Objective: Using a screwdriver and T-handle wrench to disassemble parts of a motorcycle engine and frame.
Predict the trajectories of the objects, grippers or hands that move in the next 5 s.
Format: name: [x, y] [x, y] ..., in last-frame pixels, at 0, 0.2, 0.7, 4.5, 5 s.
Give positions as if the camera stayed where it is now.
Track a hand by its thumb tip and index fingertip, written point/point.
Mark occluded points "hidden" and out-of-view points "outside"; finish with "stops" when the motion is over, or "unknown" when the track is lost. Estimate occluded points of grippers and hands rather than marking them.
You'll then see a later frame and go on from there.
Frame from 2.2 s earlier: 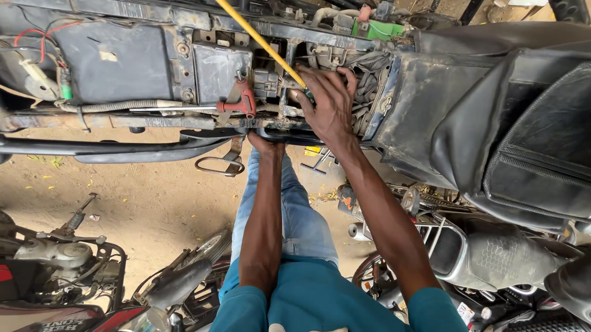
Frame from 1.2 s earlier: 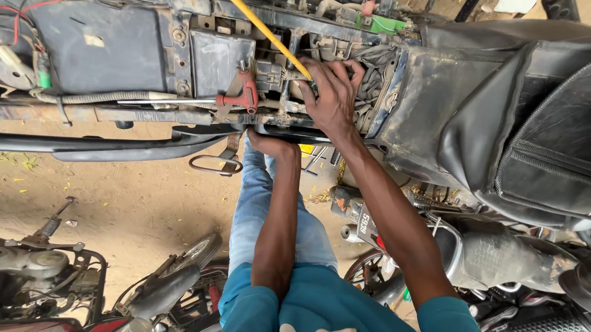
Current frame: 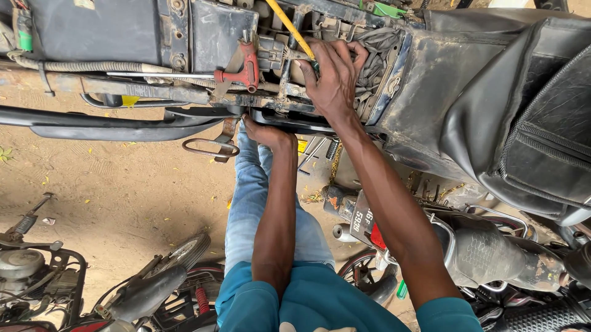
long yellow screwdriver with green handle: [284, 20] [288, 24] [294, 31] hidden hidden
left hand: [244, 116]/[247, 102] [245, 114]/[247, 100] [243, 116]/[244, 110] [244, 114]/[258, 102] [246, 113]/[260, 103]

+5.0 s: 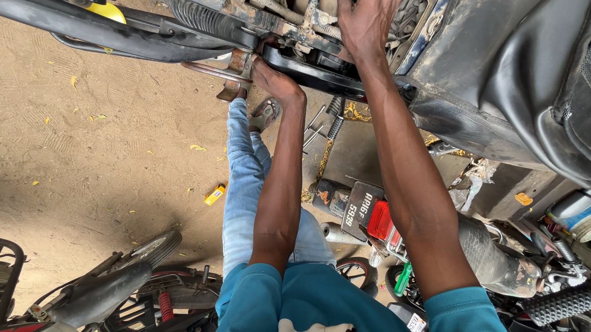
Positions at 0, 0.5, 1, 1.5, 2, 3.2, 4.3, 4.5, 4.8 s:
long yellow screwdriver with green handle: hidden outside [287, 124] [281, 95] [374, 125] [304, 158] [321, 83] [317, 79] [315, 79]
left hand: [253, 58]/[269, 51] [261, 57]/[256, 49] [276, 67]/[283, 69] [279, 74]/[285, 83] [278, 78]/[274, 50] [296, 86]/[286, 45] [315, 90]/[304, 46] [297, 84]/[288, 42] [298, 80]/[284, 40]

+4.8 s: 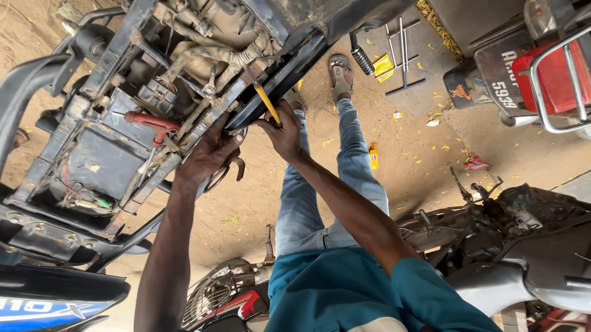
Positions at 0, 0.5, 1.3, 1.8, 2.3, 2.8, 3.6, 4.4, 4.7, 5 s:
long yellow screwdriver with green handle: [268, 103] [235, 138] [203, 125] [203, 119] [206, 114] [206, 115] [197, 109] [314, 111] [322, 121] [332, 115]
left hand: [246, 139]/[227, 113] [248, 144]/[232, 114] [250, 138]/[237, 118] [249, 139]/[231, 115] [248, 135]/[228, 115] [244, 139]/[230, 121] [230, 127]/[231, 127] [259, 114]/[256, 111] [259, 111]/[261, 107] [258, 112]/[258, 104]
right hand: [254, 121]/[267, 119] [260, 116]/[262, 106] [265, 110]/[247, 93] [267, 109]/[246, 97] [256, 112]/[242, 96] [258, 116]/[243, 98] [255, 120]/[239, 99] [329, 128]/[316, 122] [335, 133]/[326, 128] [349, 131]/[338, 126]

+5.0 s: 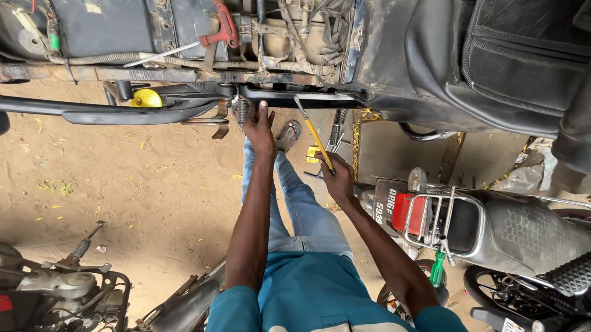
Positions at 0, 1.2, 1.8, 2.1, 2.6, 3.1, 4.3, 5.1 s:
long yellow screwdriver with green handle: [319, 145] [325, 155] [310, 161] [281, 168] [384, 187] [325, 221] [399, 297] [380, 252]
red T-handle wrench: [202, 41] [202, 41] [202, 41] [248, 171] [291, 203] [344, 233] [397, 297] [342, 230]
left hand: [263, 104]/[261, 101] [233, 113]/[225, 98] [200, 54]/[200, 52] [225, 165]/[234, 152] [215, 193]/[222, 182] [349, 275]/[360, 244] [388, 306]/[381, 310] [357, 269]/[354, 263]
right hand: [322, 163]/[319, 155] [328, 176]/[323, 169] [314, 181]/[308, 172] [281, 174]/[275, 156] [325, 211]/[326, 194] [332, 235]/[348, 226] [366, 318]/[381, 320] [327, 307]/[328, 299]

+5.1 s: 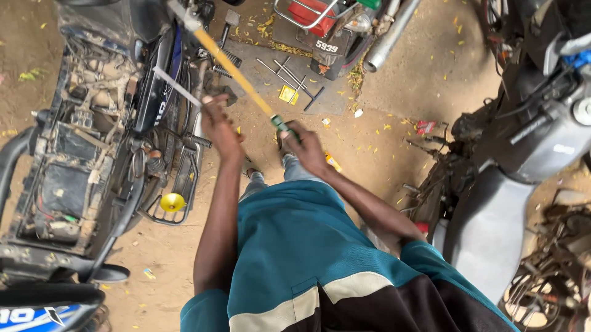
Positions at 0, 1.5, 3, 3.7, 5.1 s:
long yellow screwdriver with green handle: [235, 74] [380, 41] [278, 84] [272, 84] [258, 83]
red T-handle wrench: [196, 101] [227, 80] [229, 122] [232, 73] hidden
left hand: [206, 100]/[225, 100] [247, 85]/[251, 83] [239, 128]/[235, 125] [237, 81]/[221, 67] [215, 48]/[209, 48]
right hand: [285, 136]/[283, 132] [403, 84]/[404, 79] [294, 110]/[297, 106] [286, 100]/[287, 95] [292, 130]/[291, 127]

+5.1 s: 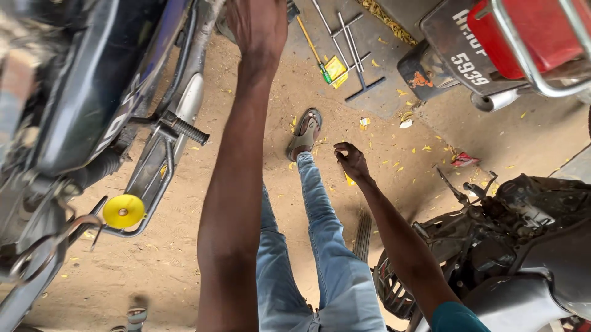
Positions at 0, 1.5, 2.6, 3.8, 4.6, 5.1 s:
right hand: [335, 152]/[335, 146] outside outside outside outside outside

